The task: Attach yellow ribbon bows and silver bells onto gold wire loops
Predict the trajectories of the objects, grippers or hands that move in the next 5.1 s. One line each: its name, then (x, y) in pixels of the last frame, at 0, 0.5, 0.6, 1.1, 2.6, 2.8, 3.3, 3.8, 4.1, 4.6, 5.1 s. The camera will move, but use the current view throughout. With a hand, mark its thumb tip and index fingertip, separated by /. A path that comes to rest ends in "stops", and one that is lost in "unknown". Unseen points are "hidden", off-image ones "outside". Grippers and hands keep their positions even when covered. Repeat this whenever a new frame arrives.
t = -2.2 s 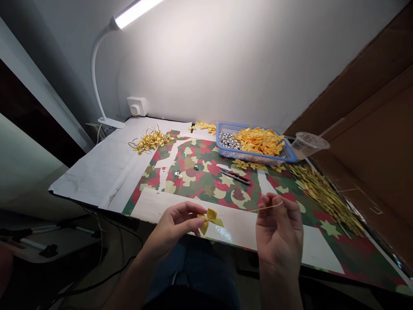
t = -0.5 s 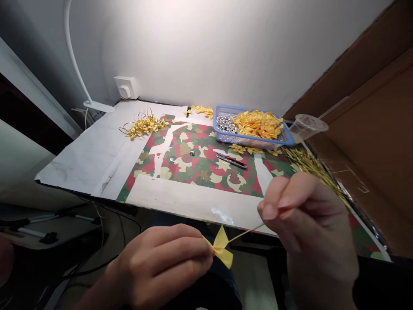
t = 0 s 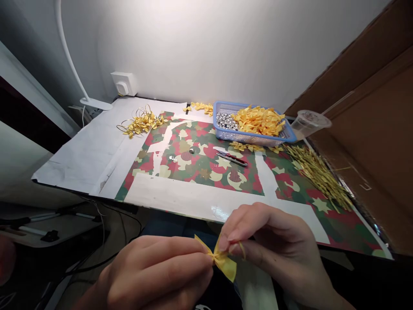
yellow ribbon bow: (219, 252) (220, 254) (222, 247) (203, 197) (202, 203) (202, 204) (202, 204) (202, 204) (201, 205) (202, 204) (206, 201)
needle with thin yellow thread: (237, 246) (233, 238) (232, 228) (218, 190) (208, 201) (208, 202) (207, 202) (206, 202) (205, 203) (206, 197) (207, 191)
right hand: (231, 247)/(235, 246) (227, 235)/(232, 235) (225, 222)/(230, 224) (222, 185)/(222, 188) (208, 201)/(208, 200) (208, 201)/(207, 202) (208, 201)/(208, 202) (208, 202)/(206, 203) (208, 204)/(204, 206) (205, 199)/(206, 200) (204, 186)/(207, 190)

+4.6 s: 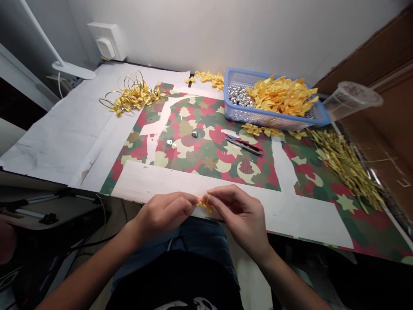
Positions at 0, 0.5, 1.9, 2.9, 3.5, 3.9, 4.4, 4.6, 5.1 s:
yellow ribbon bow: (204, 202) (210, 200) (199, 191) (205, 185) (199, 178) (194, 175) (197, 184) stops
needle with thin yellow thread: (209, 195) (211, 188) hidden hidden (315, 252) (278, 231) (249, 218) (231, 223) (178, 186)
left hand: (190, 207)/(192, 216) (205, 203)/(197, 194) (200, 185)/(174, 186) (201, 182)/(173, 187) (195, 176)/(170, 180) (192, 172)/(182, 175) (192, 185)/(200, 175) (212, 217)/(226, 215) (178, 179)/(179, 187)
right hand: (208, 197)/(209, 198) (208, 182)/(211, 185) (208, 189)/(204, 194) unknown

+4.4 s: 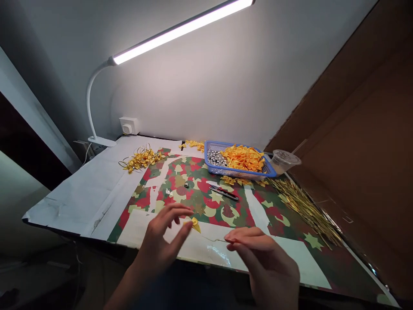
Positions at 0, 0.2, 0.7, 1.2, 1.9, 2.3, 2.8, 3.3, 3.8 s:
small silver bell: (186, 184) (186, 184) (186, 184) (186, 184) (187, 198) (189, 194) (188, 202) (178, 204) (182, 230)
needle with thin yellow thread: (223, 241) (214, 246) (182, 224) (167, 213) (179, 207) (183, 203) (182, 206) (181, 205) (197, 211)
left hand: (191, 225)/(196, 217) (204, 246)/(212, 243) (182, 219)/(183, 225) (169, 206)/(168, 206) (178, 209)/(178, 210) (179, 210)/(179, 212) (180, 211)/(180, 213) (178, 209)/(178, 211) (180, 216)/(184, 216)
right hand: (232, 242)/(236, 247) (218, 246)/(221, 249) (237, 189)/(235, 190) (210, 186)/(207, 182) (186, 201)/(186, 198) (191, 195)/(189, 191) (190, 200)/(187, 196) (186, 204)/(182, 198) (207, 207)/(208, 208)

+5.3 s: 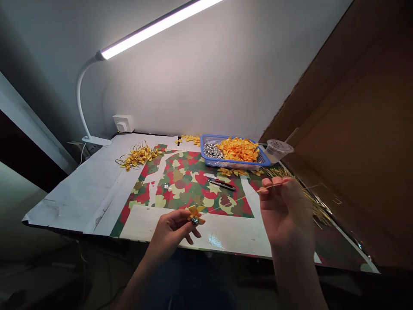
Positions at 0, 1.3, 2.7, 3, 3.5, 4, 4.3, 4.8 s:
yellow ribbon bow: (196, 212) (197, 201) (195, 205) (196, 205) (199, 215) (208, 227) (210, 237) (208, 226)
small silver bell: (195, 220) (194, 209) (197, 212) (198, 212) hidden hidden hidden (207, 245)
needle with thin yellow thread: (257, 191) (198, 208) hidden hidden hidden hidden hidden hidden
left hand: (198, 219)/(198, 219) (195, 204)/(193, 205) (191, 208)/(193, 210) (191, 211)/(196, 211) (195, 220)/(200, 211) (198, 237)/(211, 230) (200, 248)/(214, 239) (196, 234)/(210, 228)
right hand: (285, 182)/(282, 182) (200, 210)/(197, 210) (202, 210)/(200, 214) (205, 211)/(201, 215) (210, 222)/(204, 221) (217, 234)/(210, 232) (216, 238)/(211, 235) (211, 233)/(208, 232)

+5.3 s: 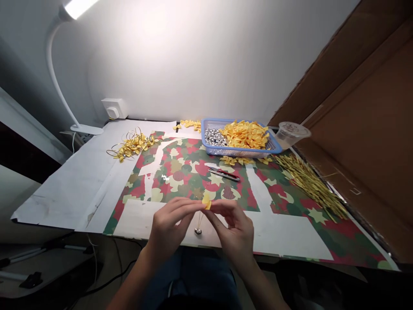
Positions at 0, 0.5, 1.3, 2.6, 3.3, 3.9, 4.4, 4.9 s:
yellow ribbon bow: (206, 201) (202, 166) (207, 175) (207, 180) (200, 160) stops
small silver bell: (198, 231) (194, 193) (195, 185) hidden (197, 167) (200, 162) stops
needle with thin yellow thread: (199, 218) (197, 179) (211, 160) (236, 150) (211, 157) hidden hidden hidden
left hand: (195, 207)/(207, 206) (198, 166)/(198, 166) (204, 174)/(205, 175) (207, 181)/(207, 181) (198, 166)/(197, 163) (200, 162)/(197, 159) stops
right hand: (205, 209)/(210, 205) (201, 161)/(198, 165) (218, 150)/(216, 154) (246, 139)/(248, 144) (216, 155)/(217, 159) (202, 166)/(201, 163) (205, 160)/(204, 163) (203, 162)/(200, 163)

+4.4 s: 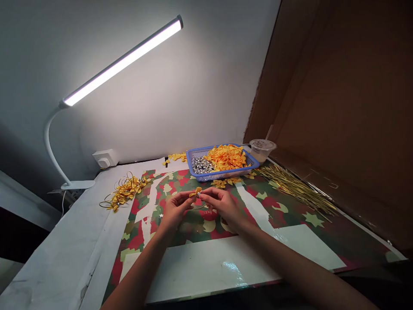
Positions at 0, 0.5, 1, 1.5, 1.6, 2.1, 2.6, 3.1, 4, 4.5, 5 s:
yellow ribbon bow: (195, 193) (194, 194) (196, 193) (184, 192) (179, 192) (187, 203) (194, 206) (205, 196) stops
small silver bell: (194, 198) (194, 198) (193, 199) (181, 198) (177, 197) hidden hidden hidden hidden hidden hidden
needle with thin yellow thread: hidden hidden hidden (202, 193) (203, 195) (217, 184) (223, 177) hidden hidden hidden hidden
left hand: (197, 197)/(195, 193) (195, 196)/(195, 193) (194, 195)/(193, 194) (182, 190)/(180, 193) (180, 189)/(178, 193) (197, 207)/(189, 204) (201, 208)/(199, 210) (199, 201)/(198, 204) (203, 201)/(201, 204) (201, 196)/(204, 206) (195, 190)/(197, 193)
right hand: (199, 195)/(199, 196) (197, 196)/(196, 197) (197, 204)/(193, 196) (207, 191)/(207, 196) (209, 192)/(210, 197) (223, 181)/(224, 183) (230, 172)/(233, 178) (217, 184)/(222, 188) (249, 169)/(252, 166) (209, 189)/(211, 193) (192, 222)/(194, 230)

